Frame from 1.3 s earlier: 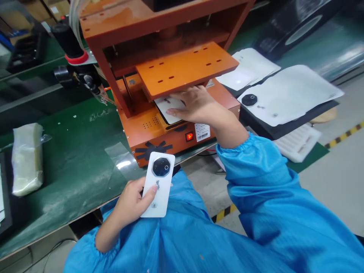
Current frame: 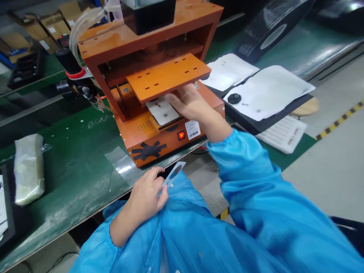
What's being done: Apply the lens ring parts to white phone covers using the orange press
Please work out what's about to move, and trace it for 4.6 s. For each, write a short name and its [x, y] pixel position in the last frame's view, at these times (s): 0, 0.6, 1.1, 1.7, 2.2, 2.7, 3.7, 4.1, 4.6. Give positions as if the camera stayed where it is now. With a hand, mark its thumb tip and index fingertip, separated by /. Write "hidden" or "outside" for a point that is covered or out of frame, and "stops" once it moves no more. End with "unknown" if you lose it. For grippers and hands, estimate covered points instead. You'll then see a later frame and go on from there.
white phone cover with black lens ring: [170, 179] hidden hidden [194, 165] [247, 103] [227, 121] hidden hidden hidden
white phone cover with black lens ring: [162, 111] [172, 124] stops
white phone cover with black lens ring: hidden hidden hidden hidden hidden outside outside [86, 180] [88, 183]
left hand: [163, 184]/[162, 188] [154, 174]/[152, 183] [152, 174]/[152, 183] [170, 184]/[173, 171] [108, 188]/[109, 178] [104, 187]/[107, 183] outside [85, 193]/[78, 186] [130, 169]/[125, 159]
right hand: [174, 98]/[169, 89] [205, 138]/[201, 124] [212, 135]/[206, 120] [198, 164]/[192, 164] [250, 92]/[254, 102] [202, 154]/[194, 151] [154, 188]/[148, 191] [159, 187]/[151, 188] [152, 190]/[144, 192]

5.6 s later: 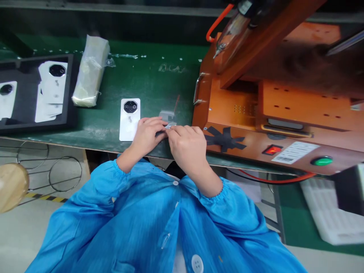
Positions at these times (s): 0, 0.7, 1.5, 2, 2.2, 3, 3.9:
white phone cover with black lens ring: [130, 119] [130, 119] [130, 121] [137, 131] [137, 131] [136, 130] [134, 130]
clear plastic film piece: [169, 124] [174, 136] [149, 121] [140, 117] [140, 118] [139, 117] [134, 117]
left hand: [164, 133]/[167, 132] [165, 148]/[171, 126] [132, 136]/[128, 122] [139, 151]/[137, 137] [139, 151]/[136, 136] [138, 151]/[136, 136] [134, 150]/[132, 136]
right hand: [169, 132]/[168, 134] [188, 143]/[183, 146] [143, 119]/[148, 126] [139, 113]/[143, 119] [140, 114]/[143, 120] [142, 113]/[143, 118] [143, 124]/[143, 119]

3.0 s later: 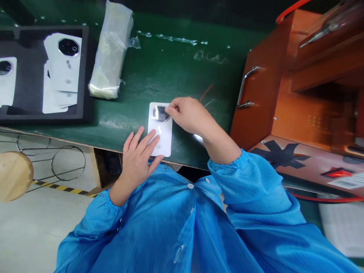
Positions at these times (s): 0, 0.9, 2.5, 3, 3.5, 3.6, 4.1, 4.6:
white phone cover with black lens ring: outside outside outside outside [278, 174] [241, 181] [213, 184] [208, 186]
white phone cover with black lens ring: [160, 130] [157, 129] outside outside outside outside outside outside
clear plastic film piece: [160, 113] [158, 113] outside outside [351, 154] hidden hidden hidden
right hand: [168, 110]/[169, 115] [171, 124]/[170, 117] outside outside outside outside/[360, 111] outside/[359, 114] [348, 127]/[361, 104]

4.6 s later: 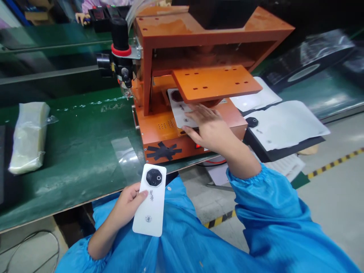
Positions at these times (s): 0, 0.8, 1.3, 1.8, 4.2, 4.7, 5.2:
white phone cover with black lens ring: [183, 108] [180, 105] [186, 116] [193, 130] stops
white phone cover with black lens ring: outside outside outside outside outside outside [83, 167]
left hand: [153, 189]/[153, 196] [148, 190]/[151, 194] [146, 191]/[148, 196] [159, 186]/[156, 193] [93, 171]/[97, 168] outside [80, 175]/[75, 165]
right hand: [185, 126]/[182, 113] [173, 114]/[183, 104] unknown

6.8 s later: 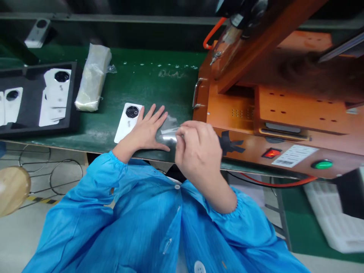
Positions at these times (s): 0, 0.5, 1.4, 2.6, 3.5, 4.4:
white phone cover with black lens ring: [128, 123] [127, 122] [136, 138] [136, 137] [138, 137] [320, 215]
clear plastic film piece: [170, 130] [159, 123] [136, 125] [138, 126] [138, 125] [294, 170]
left hand: [167, 150]/[167, 114] [136, 134]/[138, 140] [149, 160]/[143, 142] [149, 160]/[142, 141] [148, 159]/[142, 142] [240, 121]/[232, 119]
right hand: [179, 135]/[174, 136] [161, 128]/[159, 125] [143, 120]/[146, 127] [145, 121]/[146, 126] [150, 122]/[148, 117] [317, 230]/[361, 236]

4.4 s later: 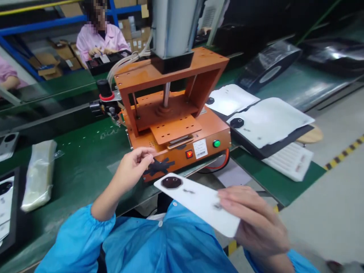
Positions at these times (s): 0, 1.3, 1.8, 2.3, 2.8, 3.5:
white phone cover with black lens ring: [180, 140] [172, 136] [160, 207] [159, 210] [165, 209] [170, 182]
white phone cover with black lens ring: [196, 201] [188, 126] [173, 127] stops
left hand: [153, 157]/[154, 154] [167, 131]/[166, 134] [160, 199]/[162, 206] [157, 202]/[161, 207] [160, 206]/[161, 215] [164, 190]/[163, 199]
right hand: [221, 205]/[216, 200] [202, 138]/[191, 132] [192, 138]/[178, 134] unknown

